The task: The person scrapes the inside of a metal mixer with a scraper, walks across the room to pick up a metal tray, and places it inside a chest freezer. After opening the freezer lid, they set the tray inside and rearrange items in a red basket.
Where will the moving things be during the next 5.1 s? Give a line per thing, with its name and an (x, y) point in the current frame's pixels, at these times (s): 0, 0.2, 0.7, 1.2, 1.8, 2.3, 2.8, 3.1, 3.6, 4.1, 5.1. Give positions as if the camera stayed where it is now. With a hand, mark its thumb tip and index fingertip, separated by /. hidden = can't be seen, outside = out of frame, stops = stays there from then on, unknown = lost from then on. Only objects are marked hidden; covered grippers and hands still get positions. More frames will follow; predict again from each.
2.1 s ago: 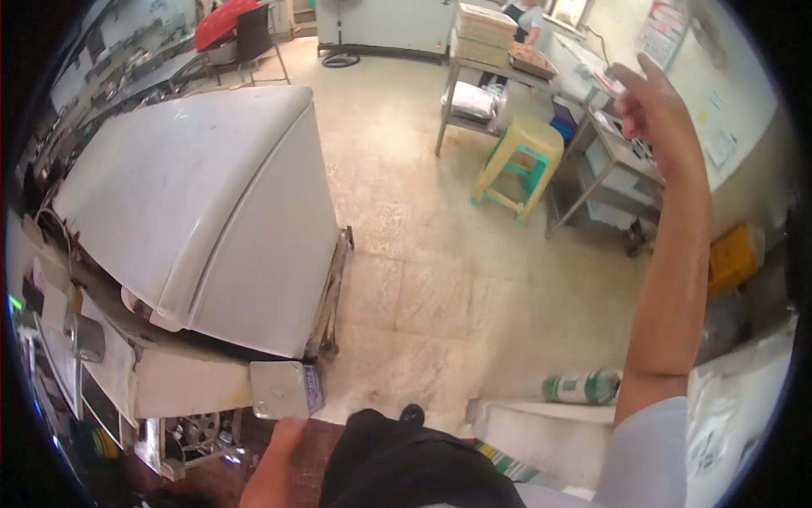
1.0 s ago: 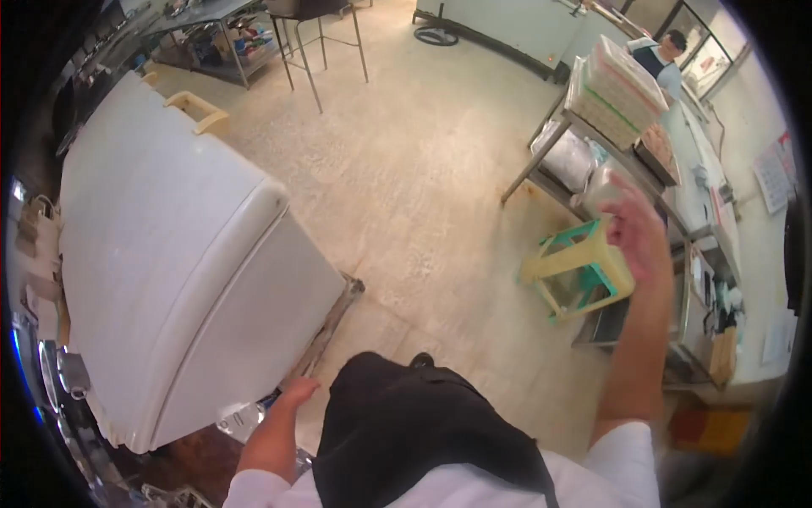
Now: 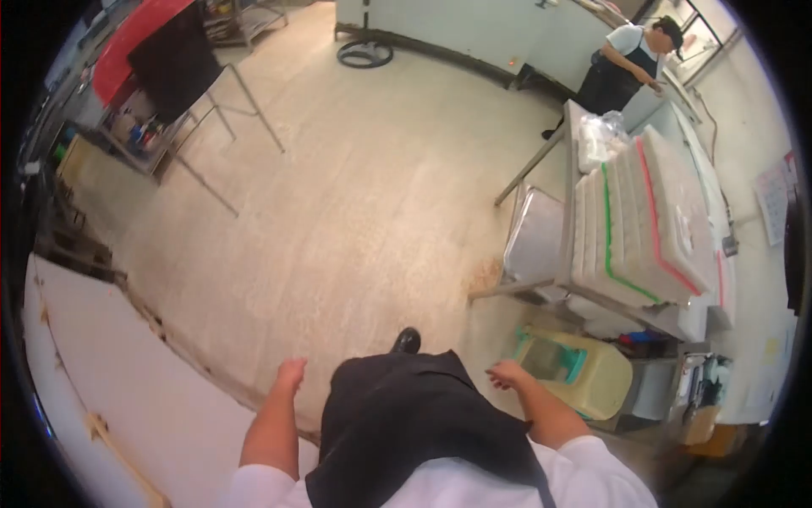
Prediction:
upturned metal tray: (535, 239) (535, 239) (535, 239) (535, 239) (543, 243) (544, 236) (534, 225) (538, 222) (535, 220) (535, 220) hidden
left hand: (301, 356)/(303, 364) (312, 326)/(312, 336) (334, 141)/(324, 147) (491, 166)/(485, 180) (527, 187)/(524, 195) (547, 193)/(541, 193) (522, 183)/(514, 184) (527, 179)/(521, 182) (480, 166)/(478, 167) (425, 209)/(423, 212) (164, 483)/(164, 473)
right hand: (484, 368)/(487, 371) (478, 277)/(481, 278) (491, 230)/(488, 239) (523, 247)/(519, 263) (539, 286)/(529, 289) (535, 292)/(528, 296) (534, 290)/(528, 294) (538, 275)/(532, 286) (477, 251)/(476, 269) (273, 277)/(269, 275) (124, 329)/(132, 328)

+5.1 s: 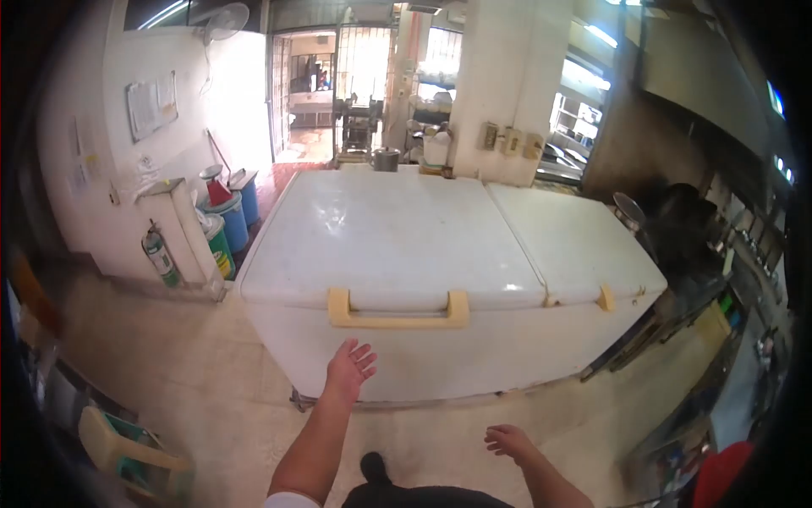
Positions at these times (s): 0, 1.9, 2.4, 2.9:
large white freezer lid with long handle: (391, 235) hidden hidden (423, 135)
small white freezer lid with short handle: (574, 241) (574, 241) (574, 241) (566, 256)

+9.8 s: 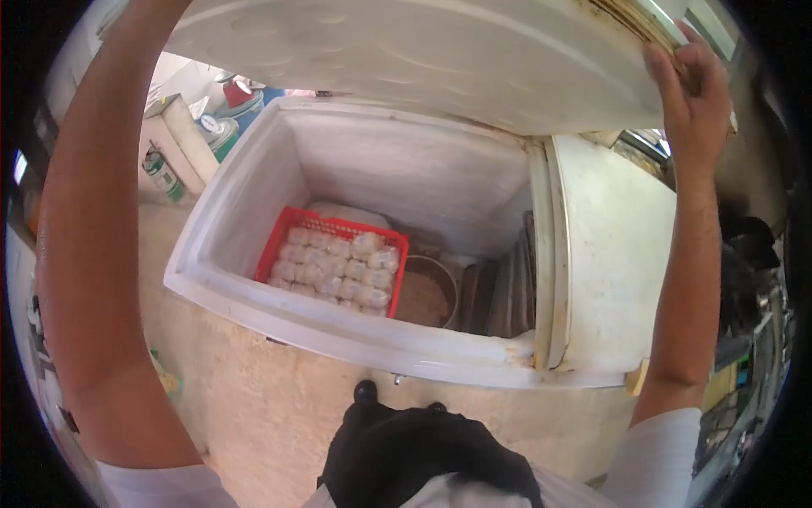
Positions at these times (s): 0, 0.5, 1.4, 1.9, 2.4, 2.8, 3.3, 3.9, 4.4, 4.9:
upturned metal tray: (158, 495) (158, 495) (158, 495) (158, 495) (158, 495) (158, 495) (160, 494) outside outside outside
large white freezer lid with long handle: hidden (452, 30) (351, 204) (314, 229) (337, 239) stops

